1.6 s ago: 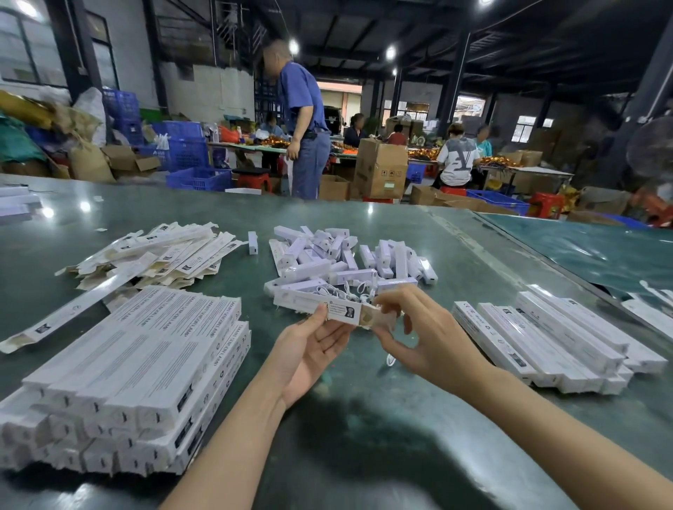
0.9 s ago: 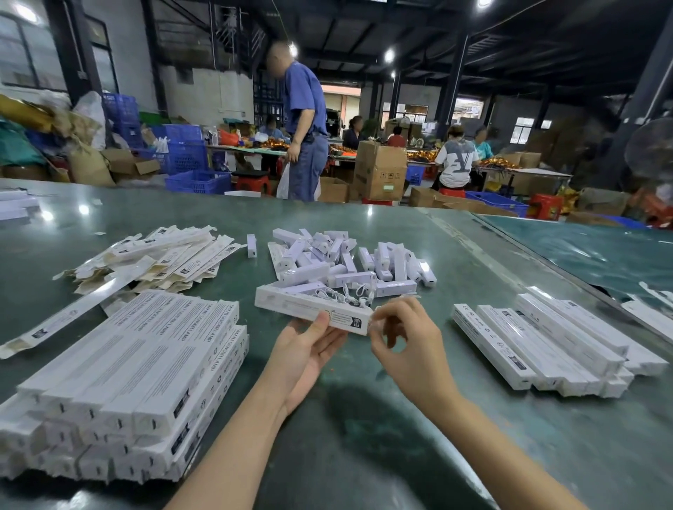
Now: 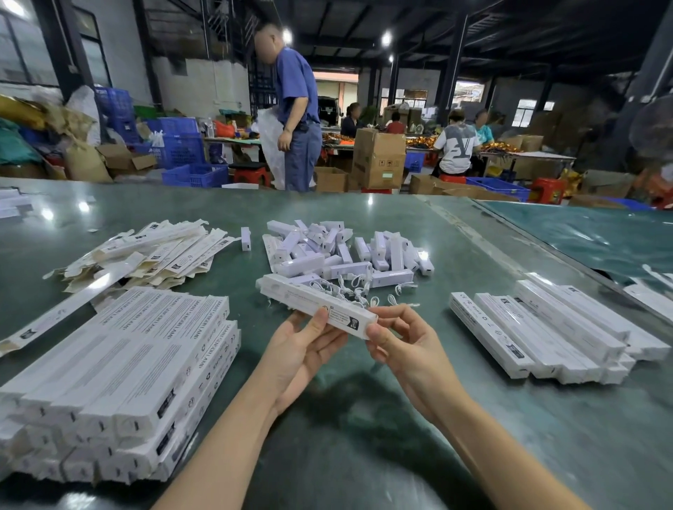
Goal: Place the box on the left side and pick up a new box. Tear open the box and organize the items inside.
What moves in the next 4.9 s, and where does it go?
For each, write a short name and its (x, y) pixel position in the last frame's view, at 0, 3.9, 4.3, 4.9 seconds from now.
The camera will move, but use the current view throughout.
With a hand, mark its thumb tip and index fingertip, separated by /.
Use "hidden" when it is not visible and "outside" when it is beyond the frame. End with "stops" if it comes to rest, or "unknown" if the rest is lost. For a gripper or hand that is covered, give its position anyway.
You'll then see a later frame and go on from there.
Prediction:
long white printed box: (317, 305) (155, 333) stops
long white printed box: (74, 302) (74, 302) (139, 270) (235, 222)

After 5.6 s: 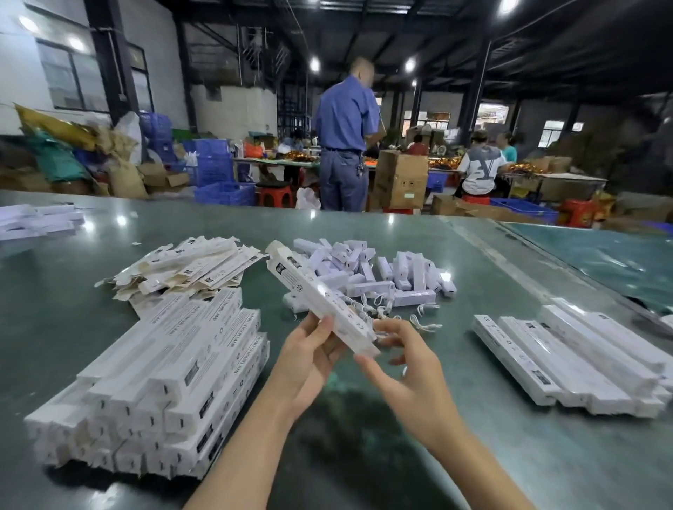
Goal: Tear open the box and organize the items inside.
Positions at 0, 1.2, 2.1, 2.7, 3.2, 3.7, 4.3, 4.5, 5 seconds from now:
long white printed box: (321, 298) (329, 321) (325, 316) (329, 318) (331, 318) (360, 325) (320, 303) (306, 310) (304, 305)
white bar lamp: (328, 281) (328, 281) (328, 281) (328, 281) (328, 281) (328, 281) (328, 281) (328, 281) (312, 276)
left hand: (333, 317)/(343, 305) (341, 317)/(353, 314) (340, 317)/(348, 309) (345, 322)/(355, 307) (346, 325)/(357, 309) (328, 335)/(347, 294) (338, 314)/(345, 328) (323, 312)/(330, 329) (326, 310)/(327, 308)
right hand: (355, 353)/(368, 329) (378, 352)/(378, 348) (379, 346)/(374, 336) (385, 350)/(367, 340) (384, 355)/(372, 347) (364, 348)/(377, 300) (336, 363)/(344, 324) (353, 308)/(352, 287) (315, 278)/(302, 271)

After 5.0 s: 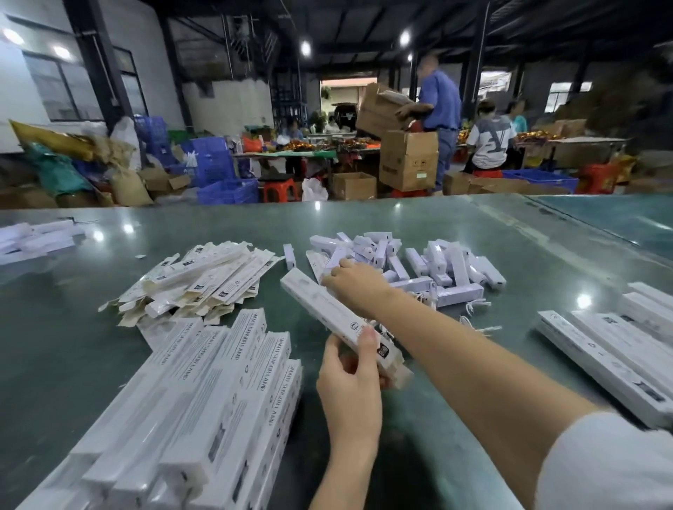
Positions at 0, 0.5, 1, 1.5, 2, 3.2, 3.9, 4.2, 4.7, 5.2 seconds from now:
long white printed box: (340, 321) (345, 327) (345, 329) (338, 330) (373, 341) (370, 331) (343, 321) (344, 321) (344, 321) (357, 326)
white bar lamp: (339, 280) (431, 299) (458, 355) (465, 354) hidden hidden hidden hidden hidden hidden
coiled white cable: hidden hidden hidden hidden hidden hidden (422, 335) (418, 340) (434, 348) (444, 357)
left hand: (368, 326)/(367, 322) (373, 327)/(375, 335) (369, 332)/(375, 333) (373, 333)/(365, 315) (396, 340)/(401, 330) (369, 323)/(396, 328) (324, 316)/(356, 324) (326, 313)/(358, 324) (329, 316)/(366, 321) (349, 319)/(369, 330)
right hand: (343, 282)/(327, 274) (465, 262)/(455, 248) (492, 327)/(482, 334) (491, 335)/(489, 350) (444, 354)/(457, 340) (488, 363)/(482, 368) (427, 327)/(425, 320) (418, 335)/(425, 326) (449, 302)/(436, 315) (447, 351)/(436, 348)

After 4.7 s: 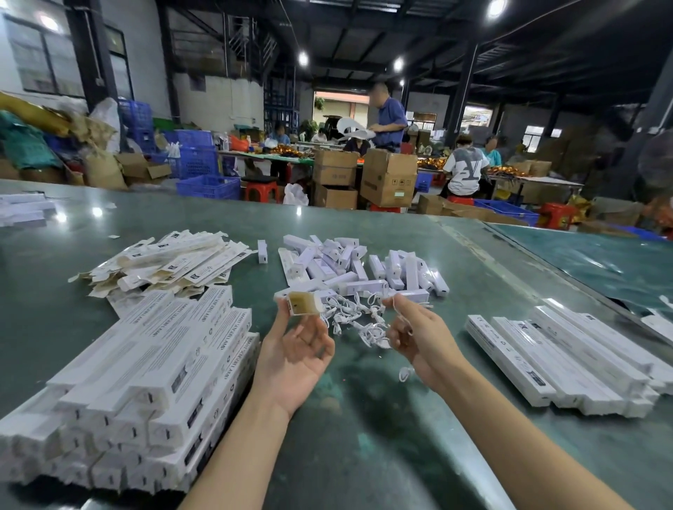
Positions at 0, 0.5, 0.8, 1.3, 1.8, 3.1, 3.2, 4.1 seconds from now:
long white printed box: (301, 303) (311, 308) (309, 313) (321, 316) (333, 318) stops
coiled white cable: (375, 334) (377, 335) (375, 322) (364, 322) hidden hidden hidden hidden
left hand: (288, 297)/(319, 305) (305, 301)/(322, 312) (313, 305)/(324, 311) (335, 312)/(350, 319) (357, 317)/(370, 332) (359, 327)/(372, 341) (358, 326)/(372, 338) (352, 322)/(368, 331)
right hand: (392, 296)/(380, 307) (380, 331)/(372, 328) (393, 324)/(384, 314) (373, 334)/(390, 338) (384, 325)/(391, 336) (393, 339)/(393, 348) (387, 335)/(381, 340) (373, 337)/(376, 332)

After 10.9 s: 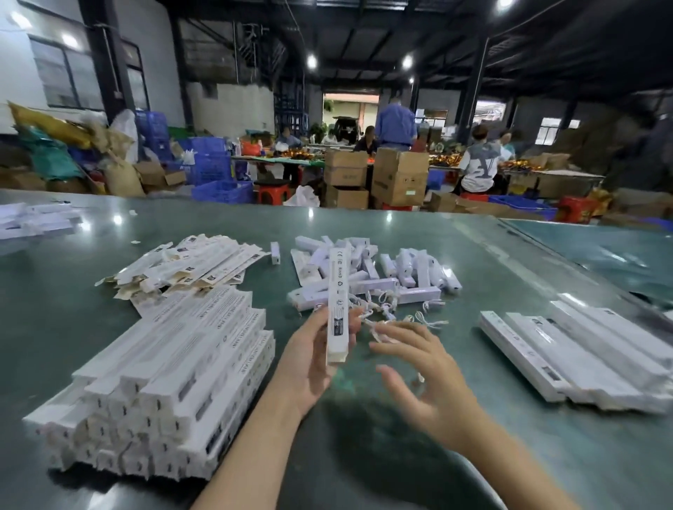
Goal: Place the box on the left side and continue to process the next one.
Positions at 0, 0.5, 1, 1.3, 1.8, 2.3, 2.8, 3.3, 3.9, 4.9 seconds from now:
long white printed box: (338, 303) (403, 326) (381, 302) (356, 313) (348, 307) (346, 306) (349, 307) (353, 307) (370, 311) (301, 310)
left hand: (336, 308)/(354, 306) (364, 349)/(388, 318) (383, 317)/(380, 314) (361, 315)/(375, 320) (366, 319)/(373, 317) (362, 314)/(371, 313) (361, 313)/(373, 313) (367, 315)/(380, 313) (353, 320)/(341, 294) (305, 304)/(319, 314)
right hand: (377, 364)/(367, 343) (424, 339)/(435, 275) (405, 339)/(427, 329) (398, 353)/(411, 339) (405, 354)/(409, 357) (406, 341)/(384, 342) (407, 342)/(387, 342) (412, 349)/(392, 350) (390, 334)/(397, 313) (308, 278)/(307, 276)

